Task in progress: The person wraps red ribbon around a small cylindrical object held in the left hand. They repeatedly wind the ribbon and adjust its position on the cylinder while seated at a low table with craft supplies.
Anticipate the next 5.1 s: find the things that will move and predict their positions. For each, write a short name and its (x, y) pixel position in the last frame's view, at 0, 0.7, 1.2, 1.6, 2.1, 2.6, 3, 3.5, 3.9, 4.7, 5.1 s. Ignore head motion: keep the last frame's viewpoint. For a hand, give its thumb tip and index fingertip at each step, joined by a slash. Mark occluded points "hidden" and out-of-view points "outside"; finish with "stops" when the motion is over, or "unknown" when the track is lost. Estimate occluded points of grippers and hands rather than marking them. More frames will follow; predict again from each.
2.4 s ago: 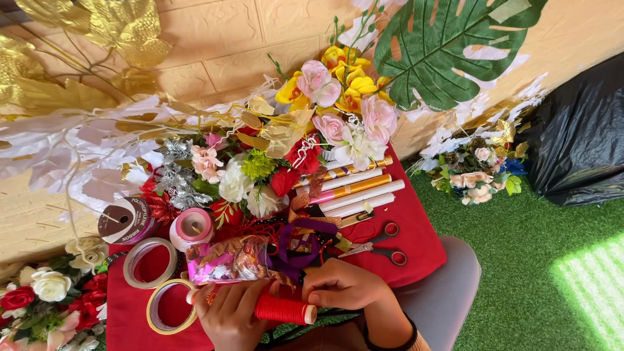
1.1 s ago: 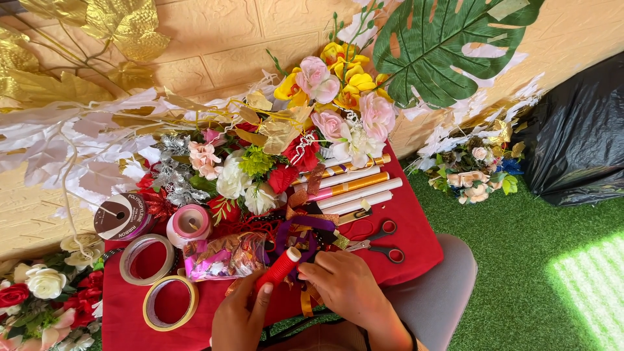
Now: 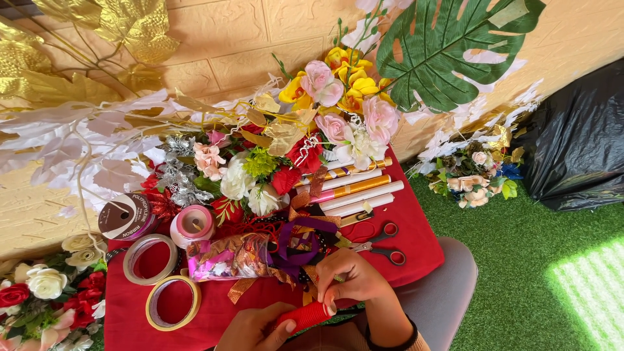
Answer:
white tube wrapped in red ribbon: (297, 319) (304, 314) (279, 278) (286, 281) (298, 297) (311, 311) (306, 303) (303, 304) (303, 302) (297, 292) (296, 283)
left hand: (295, 321)/(300, 312) (296, 317)/(303, 311) (272, 287)/(280, 278) (287, 291)/(281, 282) (299, 306)/(294, 293) (307, 317)/(317, 309) (298, 302)/(318, 307) (294, 301)/(315, 312) (293, 299)/(315, 312) (286, 293)/(312, 300) (291, 291)/(297, 284)
right hand: (327, 300)/(317, 300) (325, 290)/(319, 291) (304, 268)/(300, 262) (316, 270)/(316, 266) (311, 277)/(309, 277) (324, 283)/(320, 287) (324, 268)/(317, 271) (321, 300)/(311, 272) (323, 289)/(310, 270) (315, 272)/(310, 266) (325, 269)/(323, 264)

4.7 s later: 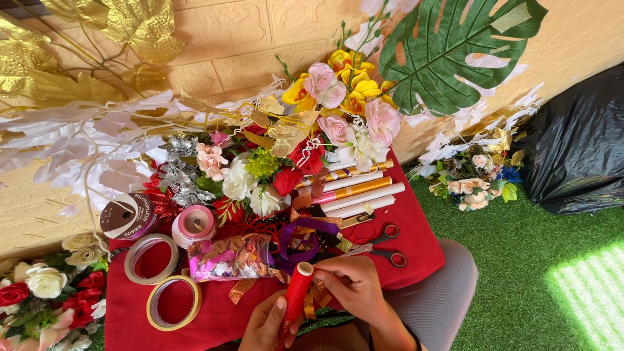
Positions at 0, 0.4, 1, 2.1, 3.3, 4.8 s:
white tube wrapped in red ribbon: (295, 293) (295, 285) (291, 279) (306, 315) (298, 300) (278, 274)
left hand: (285, 294)/(310, 302) (289, 293)/(295, 285) (294, 288)/(285, 277) (307, 322)/(307, 308) (291, 303)/(303, 302) (284, 282)/(274, 258)
right hand: (314, 273)/(309, 267) (324, 270)/(322, 266) (322, 269)/(323, 267) (325, 294)/(320, 295) (304, 285)/(291, 282) (309, 276)/(306, 271)

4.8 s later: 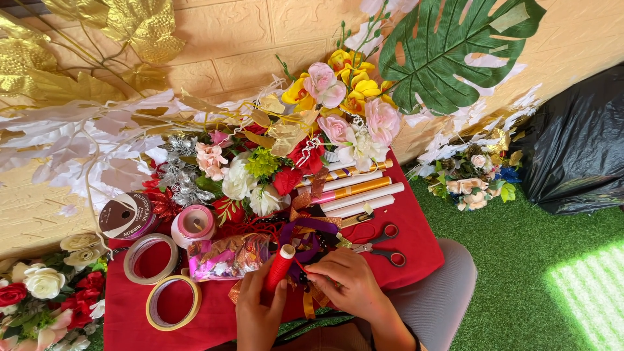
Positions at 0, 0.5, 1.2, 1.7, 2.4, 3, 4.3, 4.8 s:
white tube wrapped in red ribbon: (277, 273) (286, 269) (285, 279) (294, 277) (306, 266) (303, 274) (296, 268) (293, 272)
left hand: (283, 281)/(273, 256) (292, 278)/(282, 253) (299, 279)/(280, 264) (307, 277)/(289, 265) (305, 269)/(304, 255) (311, 278)/(304, 279) (290, 274)/(286, 273) (287, 277)/(283, 272)
right hand: (308, 274)/(305, 269) (310, 278)/(308, 272) (317, 277)/(315, 274) (316, 279)/(316, 274) (322, 274)/(321, 270) (325, 275)/(320, 271) (319, 272)/(310, 267) (310, 277)/(305, 271)

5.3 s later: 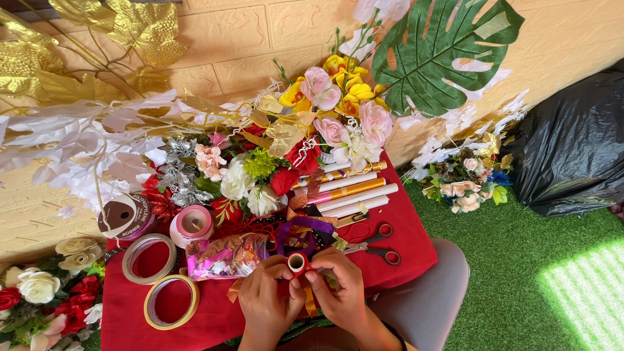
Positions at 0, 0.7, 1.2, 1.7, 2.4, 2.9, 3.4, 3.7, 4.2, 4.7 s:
left hand: (295, 274)/(287, 275) (310, 278)/(293, 279) (310, 281)/(298, 284) (302, 282)/(295, 283) (302, 277)/(295, 283) (294, 276)/(291, 283) (299, 276)/(293, 281) (305, 277)/(298, 282) (307, 278)/(298, 280) (311, 277)/(299, 279)
right hand: (310, 272)/(310, 270) (311, 270)/(311, 269) (312, 269)/(311, 267) (314, 269)/(312, 267) (312, 273)/(308, 262) (348, 304)/(331, 310) (337, 308)/(338, 301) (333, 294)/(340, 281) (316, 288)/(323, 276) (312, 287)/(305, 283)

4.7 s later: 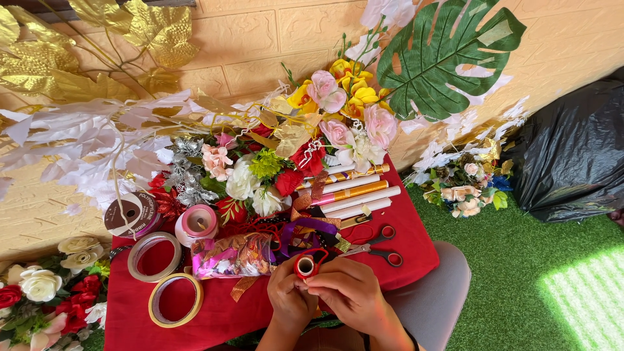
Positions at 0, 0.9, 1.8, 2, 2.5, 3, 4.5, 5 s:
white tube wrapped in red ribbon: (305, 269) (305, 271) (302, 270) (301, 270) (298, 272) (297, 271) (300, 283) (305, 287)
left hand: (312, 278)/(301, 280) (310, 280)/(299, 277) (307, 282)/(302, 280) (306, 282)/(300, 281) (302, 287)/(299, 280) (299, 288)/(295, 280) (294, 298)/(294, 291) (297, 302)/(296, 294)
right hand: (315, 286)/(308, 282) (316, 282)/(307, 280) (317, 279)/(311, 275) (315, 281)/(311, 276) (311, 284)/(323, 281) (310, 282)/(309, 277) (312, 272)/(308, 273) (316, 268)/(310, 266)

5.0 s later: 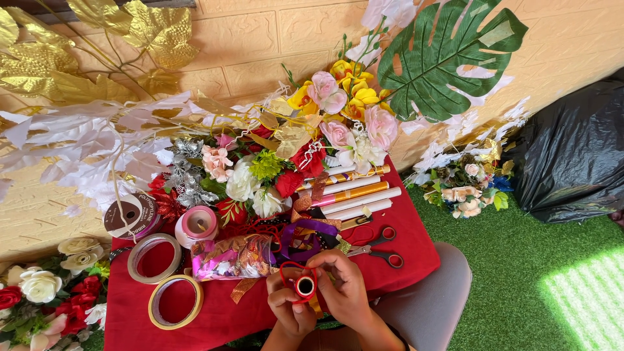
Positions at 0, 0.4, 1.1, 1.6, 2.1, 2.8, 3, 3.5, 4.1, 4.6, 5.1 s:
white tube wrapped in red ribbon: (305, 287) (309, 288) (313, 273) (314, 268) (316, 267) (314, 269) (312, 268) (304, 260) (308, 263) stops
left hand: (297, 302)/(296, 294) (298, 298)/(296, 289) (300, 287)/(291, 297) (299, 310)/(288, 315) (294, 317)/(283, 323) (302, 286)/(295, 275) (309, 278)/(300, 272) (297, 267)/(293, 265) stops
right hand: (317, 267)/(311, 265) (323, 285)/(310, 276) (306, 288)/(312, 259) (310, 279)/(317, 253) (313, 278)/(319, 253) (311, 283)/(313, 255) (309, 280)/(310, 253) (299, 274)/(299, 245) (303, 275)/(300, 248) (305, 273)/(301, 250) (306, 272)/(306, 250)

